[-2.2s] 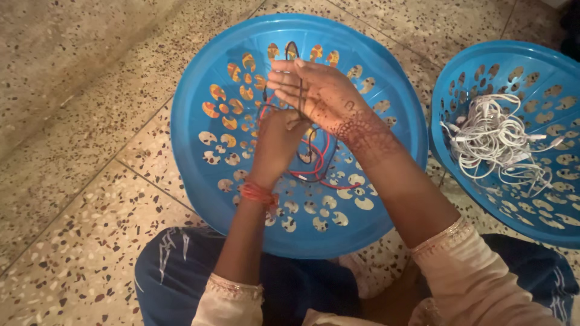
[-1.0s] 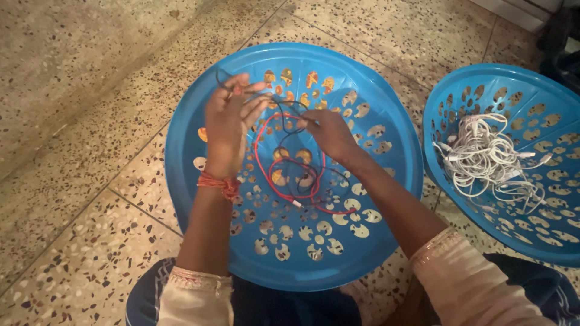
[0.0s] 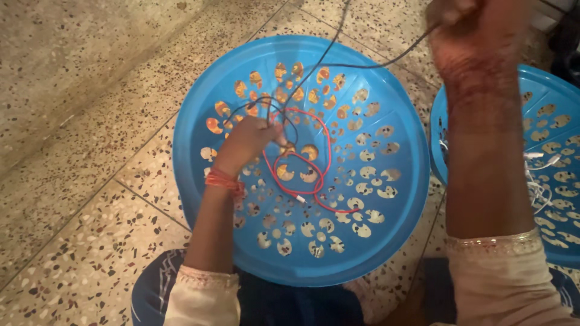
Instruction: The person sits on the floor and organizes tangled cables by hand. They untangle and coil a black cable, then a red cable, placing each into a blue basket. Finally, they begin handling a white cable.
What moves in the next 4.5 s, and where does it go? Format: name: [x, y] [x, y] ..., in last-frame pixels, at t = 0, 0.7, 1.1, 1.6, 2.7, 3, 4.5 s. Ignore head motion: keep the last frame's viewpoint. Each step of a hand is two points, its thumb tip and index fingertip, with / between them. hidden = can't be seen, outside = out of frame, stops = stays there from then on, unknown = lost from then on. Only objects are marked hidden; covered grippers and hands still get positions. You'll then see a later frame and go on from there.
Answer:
black cable: [299, 86] [286, 116] [296, 123] [308, 99] [296, 119] [295, 123] [296, 131]
left hand: [279, 130]/[278, 142] [272, 84]/[294, 78] [301, 116]/[304, 107] [282, 136]/[267, 116] [262, 86]/[270, 68] [261, 84]/[270, 72] [262, 95]/[270, 88]

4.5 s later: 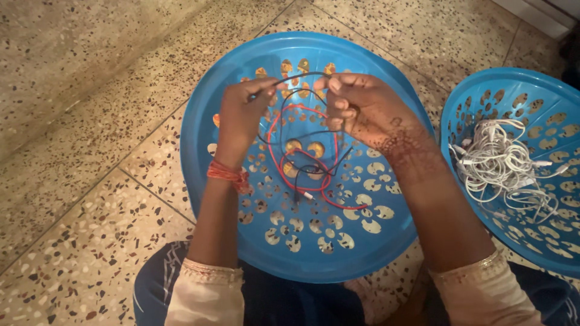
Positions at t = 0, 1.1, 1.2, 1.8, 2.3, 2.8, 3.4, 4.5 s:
black cable: [308, 129] [310, 123] [311, 128] [332, 110] [317, 97] [307, 117] [308, 116] [353, 91]
left hand: [276, 90]/[284, 84] [332, 119]/[344, 120] [337, 122]/[348, 125] [325, 119]/[329, 115] [300, 102]/[296, 102] [294, 103]/[288, 103] [304, 91]/[314, 82] [368, 142]/[378, 145]
right hand: [332, 80]/[312, 87] [349, 6]/[344, 0] [340, 12]/[329, 6] [329, 39]/[319, 35] [345, 35]/[338, 27] [309, 95]/[300, 103] [321, 120]/[326, 120] outside

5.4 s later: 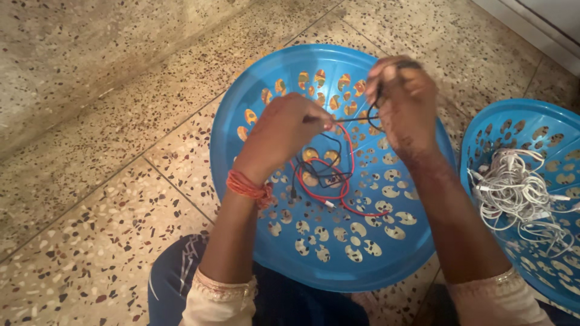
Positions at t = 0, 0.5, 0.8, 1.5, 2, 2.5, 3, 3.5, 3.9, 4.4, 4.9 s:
black cable: [355, 120] [344, 122] [338, 131] [359, 125] [381, 90] [368, 103] [351, 122] [349, 148] [356, 91] [354, 113] [377, 68]
left hand: [324, 124]/[327, 125] [320, 114]/[323, 111] [325, 104]/[327, 102] [360, 126]/[374, 126] [383, 153]/[396, 161] [333, 121]/[332, 118] [338, 101]/[341, 97] [349, 110]/[362, 104] [354, 122]/[359, 130] [334, 115]/[340, 114] [394, 156]/[394, 167]
right hand: [387, 67]/[377, 75] [351, 103]/[339, 113] [343, 122]/[329, 131] [408, 86]/[418, 63] [444, 19]/[440, 19] [364, 100]/[353, 103] [358, 124]/[342, 132] [383, 105]/[389, 96] [403, 53]/[417, 32] [390, 70]/[383, 43] [418, 36]/[424, 20]

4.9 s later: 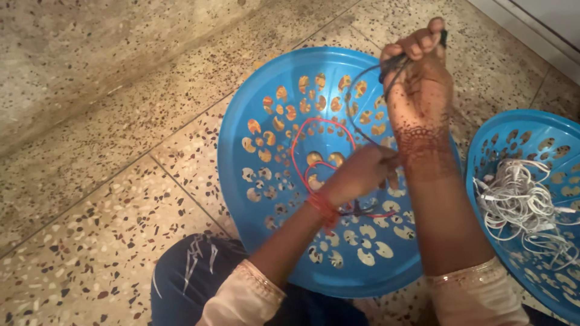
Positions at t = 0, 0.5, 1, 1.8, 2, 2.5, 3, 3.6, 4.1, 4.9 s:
black cable: [388, 72] [387, 96] [374, 113] [362, 130] [360, 133] [363, 143] [340, 149] [363, 137] [362, 152] [394, 123]
left hand: [400, 160]/[400, 171] [356, 154]/[351, 150] [336, 129]/[333, 137] [350, 133]/[350, 125] [349, 138]/[347, 126] [318, 141]/[313, 145] [266, 68]/[273, 70] [332, 131]/[354, 90] [341, 117]/[340, 115] [370, 166]/[376, 173]
right hand: [431, 42]/[438, 27] [412, 66]/[415, 61] [368, 115]/[356, 118] [355, 129]/[342, 126] [350, 133]/[340, 139] [369, 139]/[352, 126] [355, 174]/[345, 177] [363, 159]/[359, 162] [371, 169]/[371, 174] [455, 86]/[471, 84]

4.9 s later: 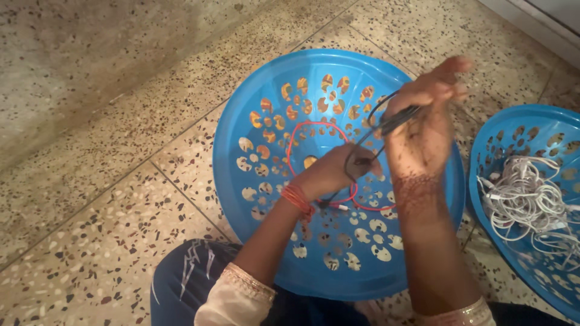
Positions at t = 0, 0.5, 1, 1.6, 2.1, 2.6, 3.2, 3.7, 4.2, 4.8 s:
black cable: [391, 122] [396, 107] [383, 110] [361, 127] [357, 141] [349, 147] [365, 129] [364, 125] [361, 125] [352, 122]
left hand: [369, 166]/[376, 173] [361, 179]/[353, 178] [345, 188]/[345, 182] [313, 150]/[313, 156] [316, 132]/[319, 133] [329, 125]/[327, 118] [351, 163]/[337, 139] [357, 144]/[347, 136] [348, 138]/[341, 141] [330, 135]/[329, 136]
right hand: [450, 83]/[465, 81] [454, 74]/[458, 70] [396, 90]/[401, 81] [360, 119]/[356, 119] [355, 131]/[342, 131] [347, 142]/[332, 130] [366, 122]/[361, 107] [362, 123]/[354, 107] [352, 122]/[338, 109] [339, 136]/[340, 134]

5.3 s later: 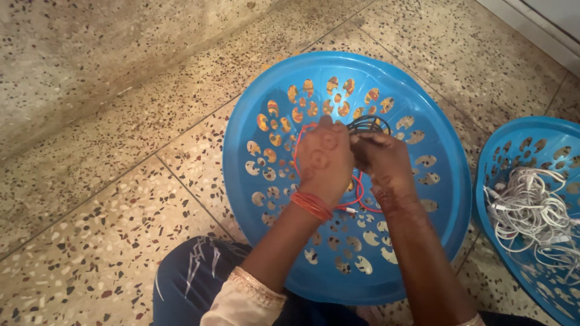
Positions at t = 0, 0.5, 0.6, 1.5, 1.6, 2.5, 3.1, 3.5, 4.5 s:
black cable: [367, 129] [372, 130] [369, 131] [351, 140] [352, 140] [349, 138] [346, 161] [351, 163] [367, 135]
left hand: [344, 139]/[341, 141] [343, 142]/[342, 142] [340, 142]/[341, 141] [338, 136]/[330, 137] [339, 135]/[334, 135] [340, 136]/[340, 136] [330, 127]/[335, 124] [354, 131]/[364, 115] [366, 141]/[365, 106]
right hand: [355, 139]/[351, 136] [357, 141]/[355, 139] [358, 142]/[357, 141] [355, 134]/[359, 124] [359, 125]/[359, 115] [353, 121]/[349, 120] [346, 138]/[340, 130] [347, 145]/[346, 145] [363, 128]/[362, 129]

